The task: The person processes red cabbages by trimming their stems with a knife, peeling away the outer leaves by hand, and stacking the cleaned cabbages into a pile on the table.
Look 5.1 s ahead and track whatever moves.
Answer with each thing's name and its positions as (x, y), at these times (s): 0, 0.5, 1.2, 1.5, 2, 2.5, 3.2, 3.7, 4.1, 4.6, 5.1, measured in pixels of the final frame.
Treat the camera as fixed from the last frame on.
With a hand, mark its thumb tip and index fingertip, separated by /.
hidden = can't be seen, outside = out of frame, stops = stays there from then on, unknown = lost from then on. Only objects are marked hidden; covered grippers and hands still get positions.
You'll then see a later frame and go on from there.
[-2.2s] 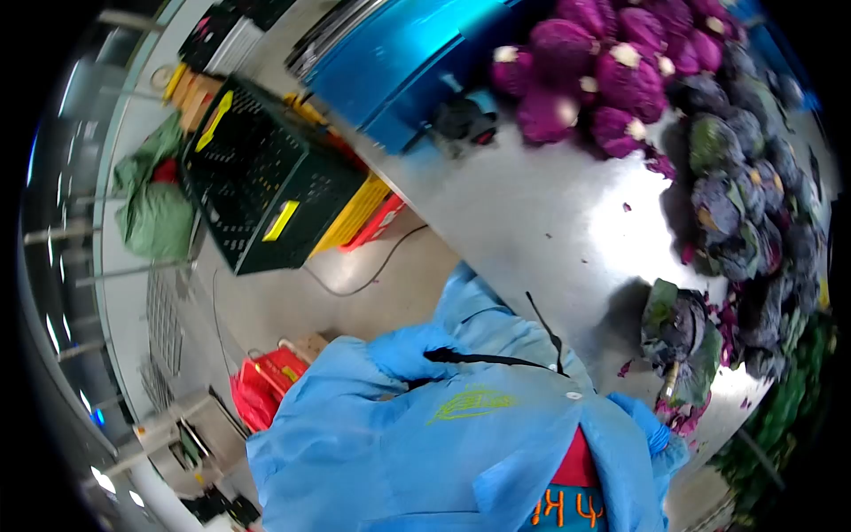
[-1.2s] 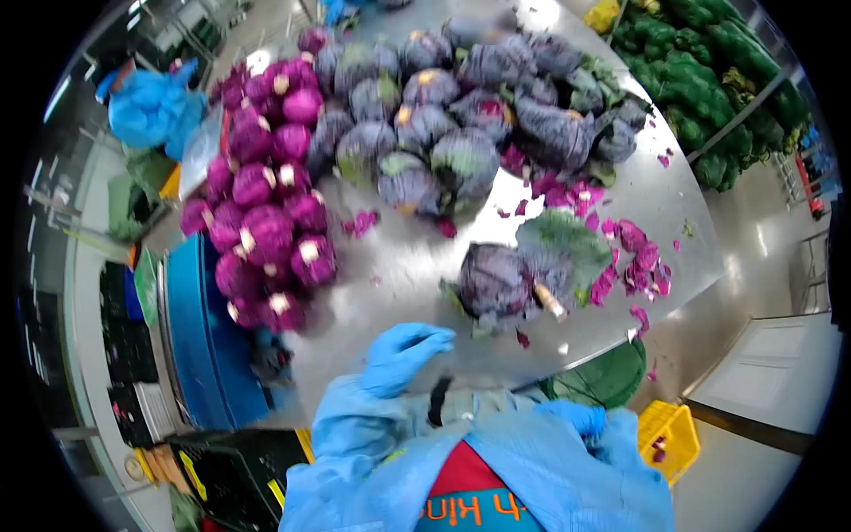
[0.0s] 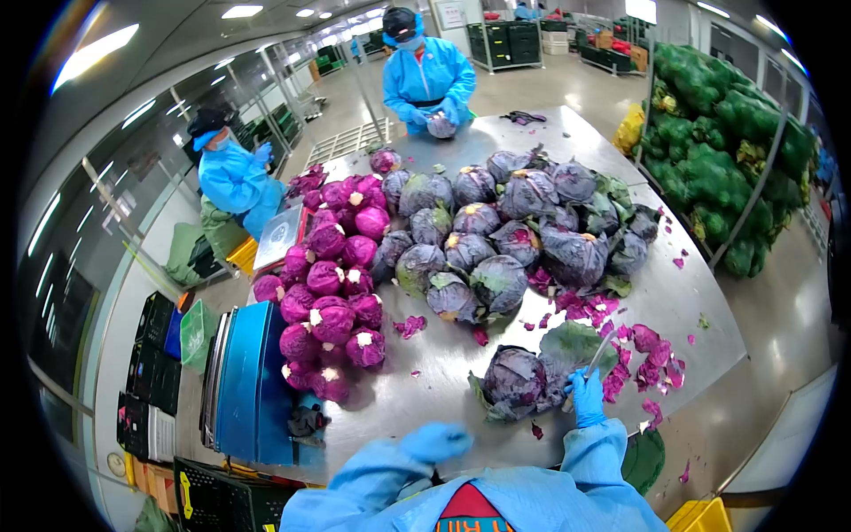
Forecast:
red cabbage: (513, 380) (516, 387) (517, 384) (515, 388) (507, 379) (508, 376) (489, 399) (494, 398) (498, 393) (499, 389) (473, 396)
curved knife with wooden handle: (592, 364) (553, 419) (533, 356) (533, 354) (535, 358) (538, 362) (543, 356) (530, 415) (516, 399) stops
left hand: (470, 443)/(468, 439) (526, 399)/(516, 353) (527, 416)/(519, 365) (526, 422)/(518, 371) (529, 419)/(513, 370) (515, 415)/(501, 371) (501, 417)/(479, 372) (502, 417)/(476, 365) (502, 415)/(488, 364) (509, 412)/(487, 362) (475, 410)/(456, 366)
right hand: (575, 373)/(576, 373) (552, 410)/(556, 393) (530, 374)/(532, 369) (532, 370)/(530, 367) (561, 342)/(559, 339) (533, 383)/(534, 376) (536, 373)/(536, 365) (530, 423)/(530, 414) (521, 420)/(523, 416) (517, 405)/(519, 402) (502, 411)/(511, 392)

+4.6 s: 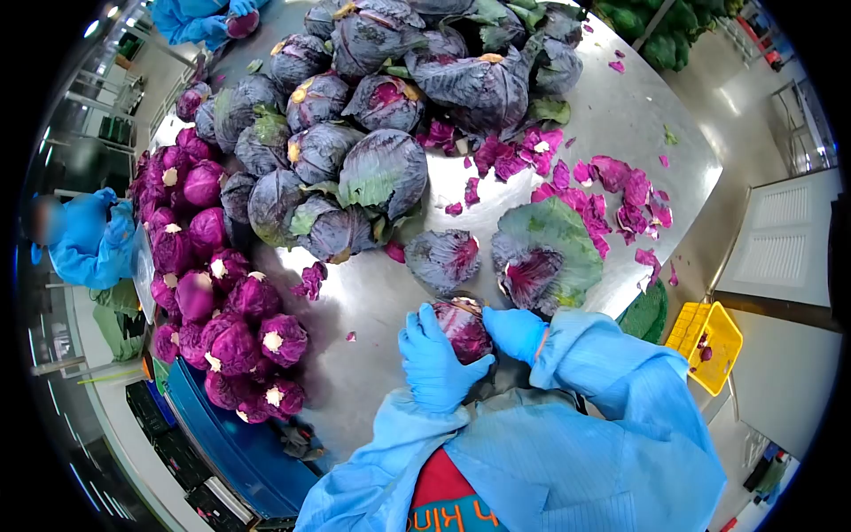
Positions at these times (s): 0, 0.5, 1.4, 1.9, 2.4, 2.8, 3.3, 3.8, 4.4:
red cabbage: (459, 332) (431, 359) (384, 390) (395, 383) stops
curved knife with wooden handle: (476, 311) (484, 333) (524, 182) (639, 157) (602, 214) (695, 268) (528, 147) (667, 285) (464, 297)
large green cabbage leaf: (547, 255) (547, 255) (520, 269) (591, 273) (639, 278) (670, 339) hidden hidden hidden
cupped dark purple leaf: hidden hidden (479, 216) (502, 217) (573, 240) hidden hidden hidden hidden
bunch of purple leaf scraps: (618, 199) (618, 199) (618, 199) (612, 186) (645, 283) (686, 334) hidden hidden hidden
bunch of purple leaf scraps: (516, 152) (516, 152) (516, 152) (516, 152) (516, 152) (516, 152) (539, 177) (653, 333) hidden
left hand: (487, 359)/(424, 308) (444, 374)/(388, 336) (399, 399)/(362, 369) (533, 295)/(500, 205) (609, 303)/(603, 233) (652, 291)/(643, 283) (530, 196)/(516, 164) (645, 354)/(642, 324) (399, 436)/(348, 403)
right hand: (489, 327)/(490, 320) (477, 359)/(475, 323) (520, 217)/(530, 194) (633, 178)/(638, 176) (611, 236)/(600, 219) (685, 286)/(682, 274) (541, 174)/(528, 146) (669, 307)/(667, 292) (445, 309)/(437, 292)

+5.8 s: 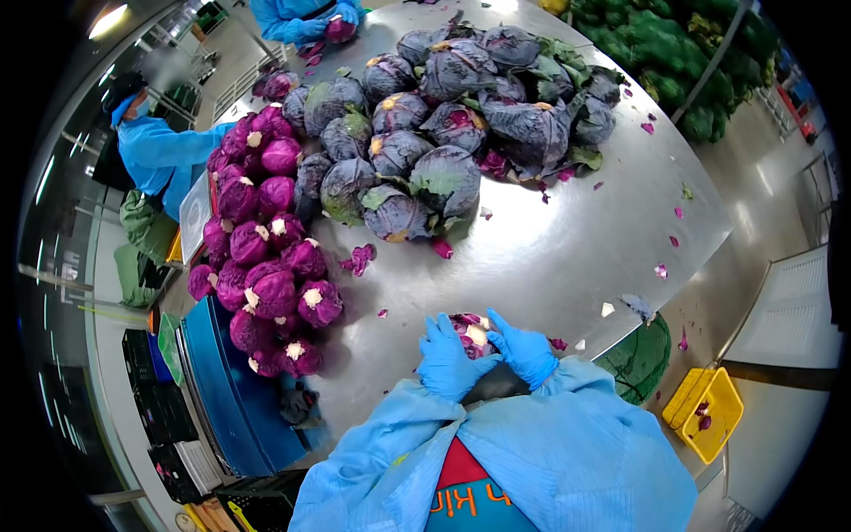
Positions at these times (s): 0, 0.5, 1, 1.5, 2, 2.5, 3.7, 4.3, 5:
red cabbage: (468, 339) (476, 334) (440, 354) (477, 309) (472, 318) (483, 337) (466, 332) (451, 328) (469, 300)
curved knife with wooden handle: hidden (480, 300) (479, 275) (501, 294) (497, 294) (494, 295) (501, 283) (491, 286) (476, 290)
purple cabbage leaf: hidden hidden (449, 300) (539, 233) stops
purple cabbage leaf: hidden hidden hidden hidden (516, 290) (591, 246) stops
purple cabbage leaf: hidden hidden hidden hidden hidden hidden (497, 302) (571, 302) (656, 287)
left hand: (493, 357)/(440, 318) (500, 356)/(443, 314) (451, 383)/(410, 335) (498, 338)/(458, 300) (480, 354)/(433, 303) (489, 360)/(462, 316) (478, 361)/(441, 305) (456, 321)/(413, 294) (494, 326)/(457, 280)
right hand: (489, 337)/(493, 312) (487, 311)/(491, 311) (470, 292)/(470, 296) (497, 322)/(510, 303) (518, 290)/(520, 282) (477, 322)/(482, 302) (500, 310)/(507, 304) (562, 307)/(567, 283) (487, 310)/(493, 280)

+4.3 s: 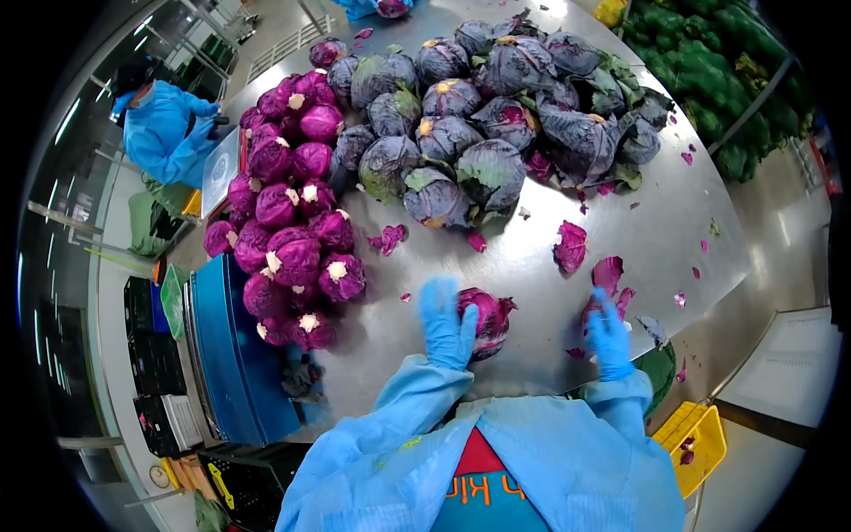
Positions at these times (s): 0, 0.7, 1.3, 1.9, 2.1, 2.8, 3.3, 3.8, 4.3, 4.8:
red cabbage: (479, 323) (501, 298) (517, 310) (495, 322) (499, 327) (478, 326) (494, 300) stops
curved knife with wooden handle: (521, 287) (509, 289) (543, 264) (605, 291) (527, 287) hidden hidden (499, 282) (502, 279) (501, 272)
purple cabbage leaf: (593, 315) (673, 316) stops
purple cabbage leaf: hidden hidden hidden hidden hidden (590, 311) (631, 330) stops
left hand: (483, 317)/(446, 282) (522, 327)/(492, 276) (532, 338)/(500, 277) (507, 358)/(477, 297) (507, 359)/(486, 298) (478, 322)/(454, 302) (508, 328)/(471, 267) (508, 314)/(461, 265) (518, 311)/(476, 271) (515, 312)/(473, 272)
right hand: (588, 319)/(596, 296) (517, 310)/(526, 281) (540, 275)/(542, 279) (587, 298)/(605, 278) (515, 314)/(512, 296) (606, 306)/(610, 305) (527, 313)/(529, 302) (509, 291)/(519, 298) (512, 289)/(509, 291) (509, 292)/(516, 290)

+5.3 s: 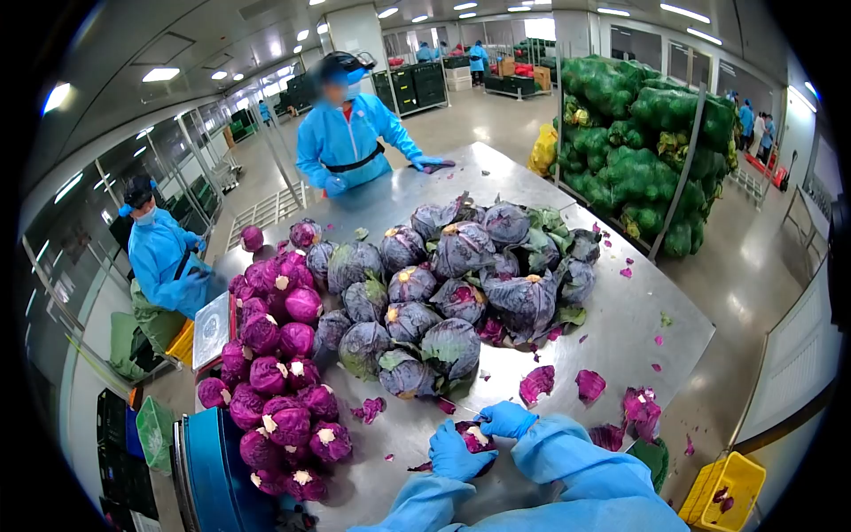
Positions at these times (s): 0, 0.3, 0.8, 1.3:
curved knife with wooden handle: (475, 422) (503, 415) (583, 406) (479, 431)
narrow purple cabbage leaf: hidden (493, 429) (563, 441) (582, 417)
left hand: (492, 452)/(452, 427) (484, 484)/(452, 443) (476, 481)/(443, 440) (474, 482)/(451, 436)
right hand: (480, 428)/(478, 420) (506, 423)/(508, 419) (586, 428)/(589, 412) (495, 453)/(490, 442)

